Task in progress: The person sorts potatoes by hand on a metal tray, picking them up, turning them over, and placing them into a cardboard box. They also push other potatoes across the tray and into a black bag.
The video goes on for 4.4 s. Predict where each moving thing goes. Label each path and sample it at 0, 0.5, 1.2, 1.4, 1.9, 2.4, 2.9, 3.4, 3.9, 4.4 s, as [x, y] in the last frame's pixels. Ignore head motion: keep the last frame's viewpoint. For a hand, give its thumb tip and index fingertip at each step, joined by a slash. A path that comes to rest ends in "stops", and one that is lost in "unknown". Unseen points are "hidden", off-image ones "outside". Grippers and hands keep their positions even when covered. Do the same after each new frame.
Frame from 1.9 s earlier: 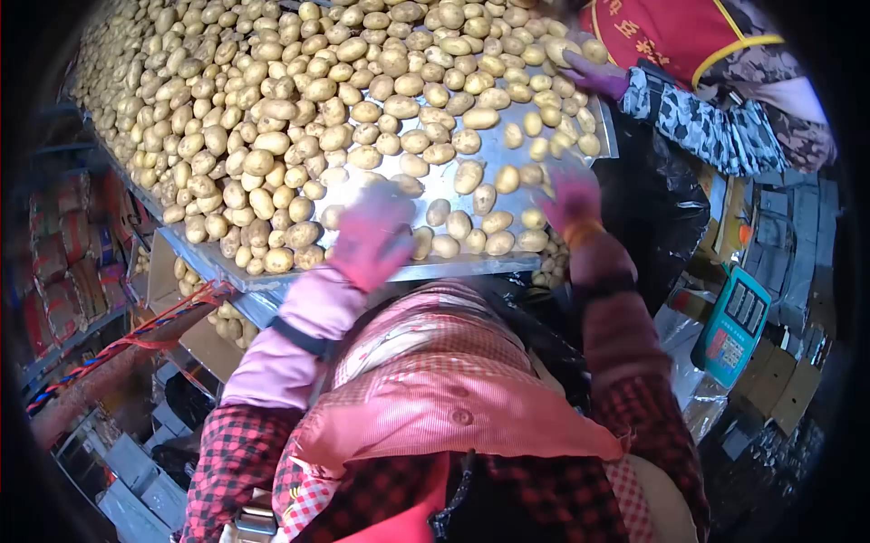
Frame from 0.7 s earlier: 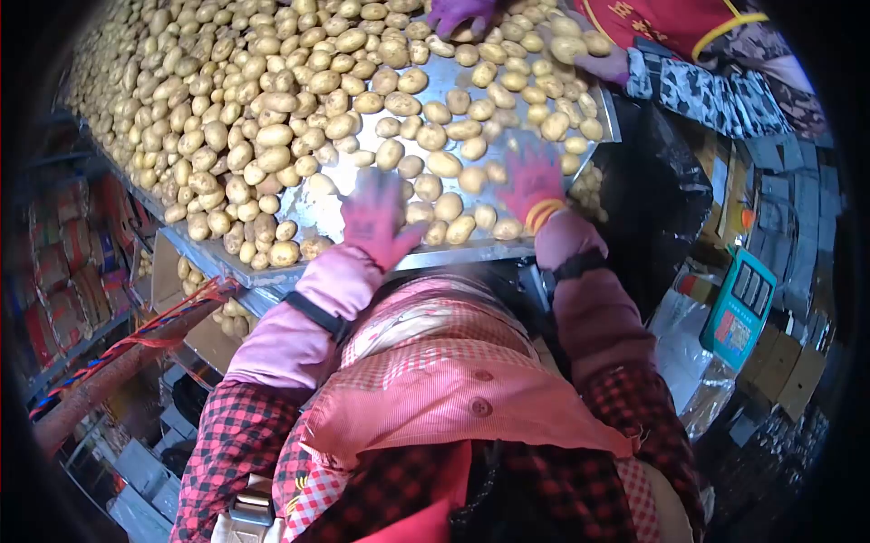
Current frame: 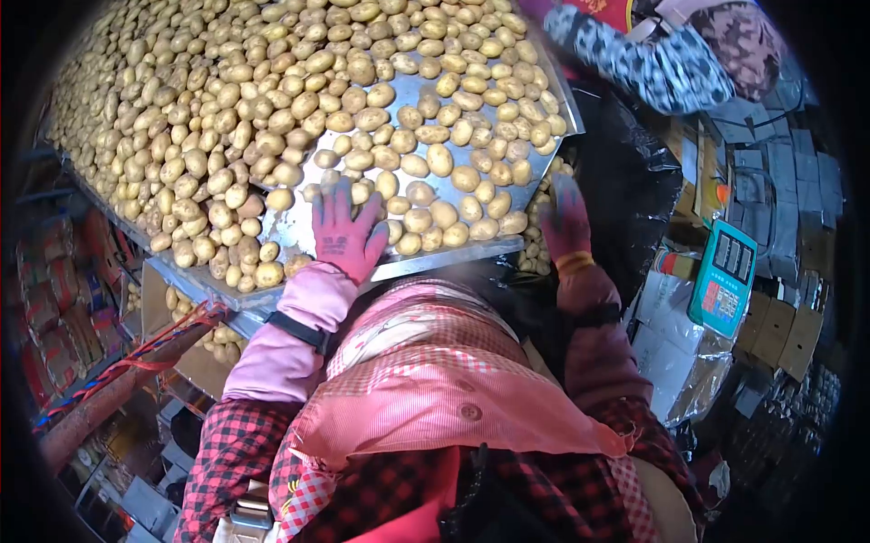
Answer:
round yellow potato: hidden hidden hidden hidden [282, 290] [154, 370] hidden hidden hidden hidden
left hand: [377, 228]/[371, 194] [338, 260]/[323, 227] [305, 239]/[290, 206] [315, 244]/[305, 211] [255, 280]/[291, 255] [176, 371]/[172, 356] [229, 331]/[245, 337] [315, 244]/[278, 212] [347, 190]/[322, 151] [273, 230]/[236, 214]
right hand: [540, 203]/[557, 173] [481, 209]/[497, 167] [427, 202]/[445, 168] [419, 202]/[435, 173] [372, 206]/[366, 171] [348, 260]/[342, 238] [436, 255]/[448, 238] [365, 217]/[356, 165] [429, 233]/[421, 186] [466, 202]/[475, 157]

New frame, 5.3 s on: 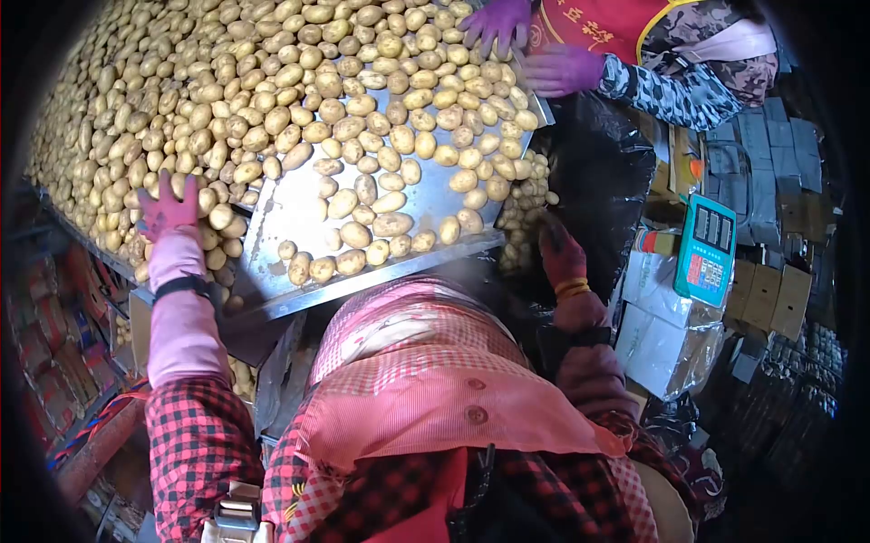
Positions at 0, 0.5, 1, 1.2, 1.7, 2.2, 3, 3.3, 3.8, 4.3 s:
handful of small potatoes: hidden hidden hidden hidden hidden hidden [279, 271] [288, 264] [300, 243] [301, 241]
left hand: [196, 181]/[164, 170] [332, 292]/[319, 252] [313, 282]/[301, 250] [249, 273]/[224, 255] [248, 295]/[231, 276] [295, 244]/[279, 231] [266, 254]/[283, 234] [267, 249]/[291, 229] [287, 226]/[305, 205] [290, 233]/[305, 211]
right hand: [541, 233]/[545, 214] [451, 191]/[461, 150] [374, 178]/[361, 148] [339, 151]/[327, 121] [312, 217]/[307, 207] [384, 188]/[388, 170] [366, 193]/[346, 165] [364, 135]/[359, 108] [366, 152]/[346, 141] [295, 105]/[275, 84]

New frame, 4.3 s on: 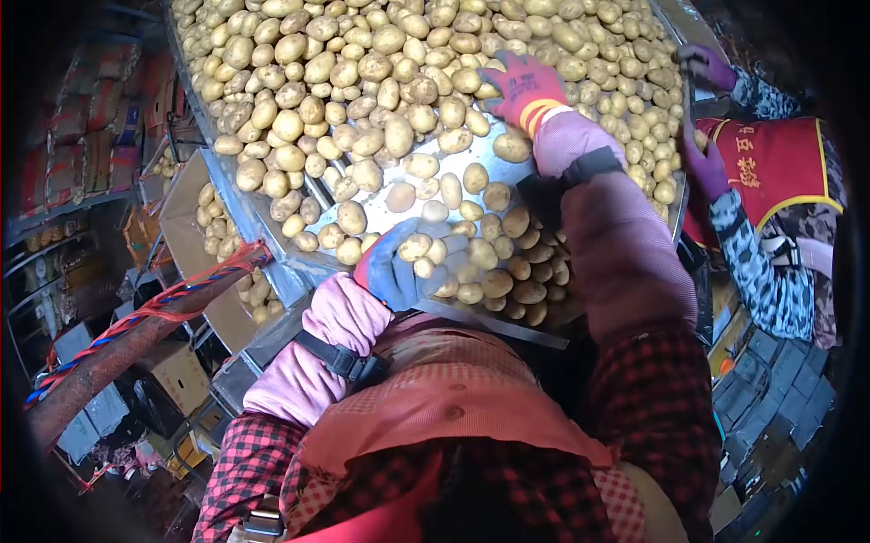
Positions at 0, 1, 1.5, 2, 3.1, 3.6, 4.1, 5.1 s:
handful of small potatoes: [423, 254] [410, 253] [415, 258] hidden [393, 237] [376, 238] [380, 238] [358, 273]
left hand: [417, 238]/[446, 230] [393, 227]/[425, 228] [403, 228]/[436, 230] [400, 208]/[439, 198] [366, 208]/[408, 189] [342, 207]/[383, 184] [356, 203]/[405, 188] [337, 245]/[371, 222]
right hand: [493, 108]/[486, 71] [472, 112]/[499, 77] [483, 119]/[481, 94] [419, 213]/[409, 180] [402, 215]/[389, 173] [465, 180]/[446, 169] [407, 227]/[412, 185] [478, 205]/[506, 160]

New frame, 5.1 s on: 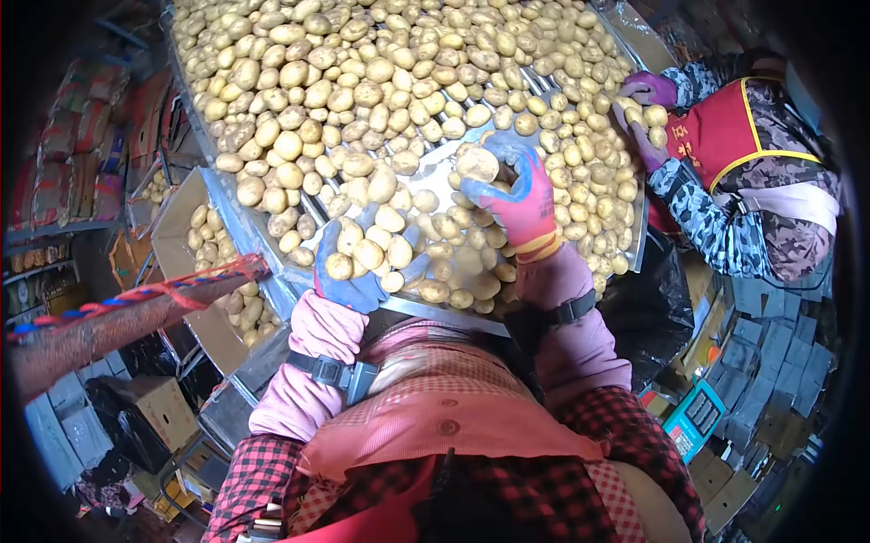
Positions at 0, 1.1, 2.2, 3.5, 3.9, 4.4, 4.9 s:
handful of small potatoes: [370, 247] [225, 427] hidden hidden hidden hidden hidden
round blemished potato: [477, 164] [251, 396] hidden hidden hidden hidden hidden
oblong yellow potato: hidden hidden hidden [423, 268] [426, 271] [324, 310] hidden
left hand: [352, 221]/[381, 201] [221, 435]/[218, 427] [468, 330]/[490, 299] [415, 264]/[416, 228] [413, 274]/[415, 241] [299, 295]/[337, 288] [226, 322]/[242, 306]
right hand: [468, 188]/[487, 151] [220, 355]/[221, 367] [479, 395]/[470, 372] [522, 309]/[533, 284] [518, 296]/[522, 269] [528, 272]/[537, 245] [462, 305]/[468, 281]

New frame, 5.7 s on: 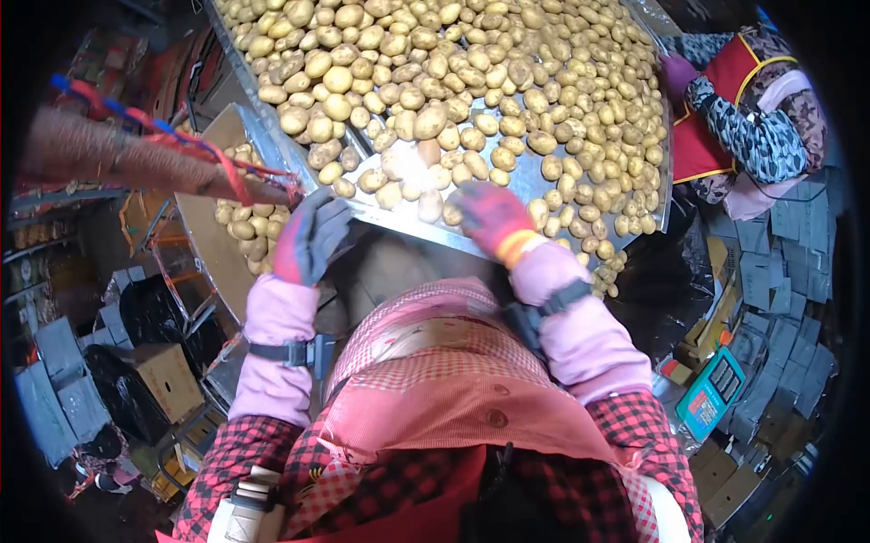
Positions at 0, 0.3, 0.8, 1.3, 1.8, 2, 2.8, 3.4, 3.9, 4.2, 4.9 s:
large pale potato: [430, 122] [431, 121] [402, 167] [274, 325] [105, 260] hidden hidden hidden hidden hidden hidden
oval brownish potato: [455, 209] [464, 218] [534, 184] [269, 227] hidden hidden hidden hidden hidden hidden hidden
left hand: [305, 203]/[326, 192] [437, 141]/[417, 103] [374, 156]/[418, 157] [253, 326]/[274, 313] [142, 296]/[150, 271] [269, 244]/[296, 240] [482, 170]/[491, 139] [440, 175]/[437, 137] unknown
right hand: [479, 212]/[470, 194] [482, 227]/[480, 200] [552, 161]/[518, 167] [329, 240]/[317, 249] [421, 264]/[406, 267] [472, 294]/[458, 281] [636, 287]/[641, 277] [616, 234]/[635, 215] [598, 261]/[615, 235] [613, 203]/[631, 188] [578, 198]/[602, 188]

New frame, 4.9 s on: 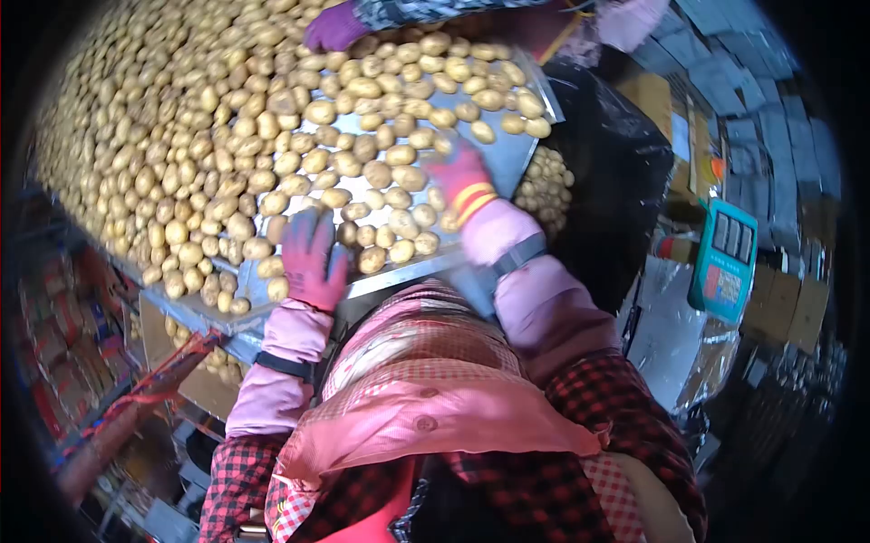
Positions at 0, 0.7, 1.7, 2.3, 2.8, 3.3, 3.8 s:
left hand: [338, 251]/[326, 217] [413, 225]/[409, 187] [371, 235]/[360, 205] stops
right hand: [419, 168]/[446, 134] [496, 379]/[495, 349] [495, 255]/[490, 244] [552, 191]/[548, 181] [528, 264]/[536, 243] [517, 187]/[525, 168] [499, 237]/[503, 222]

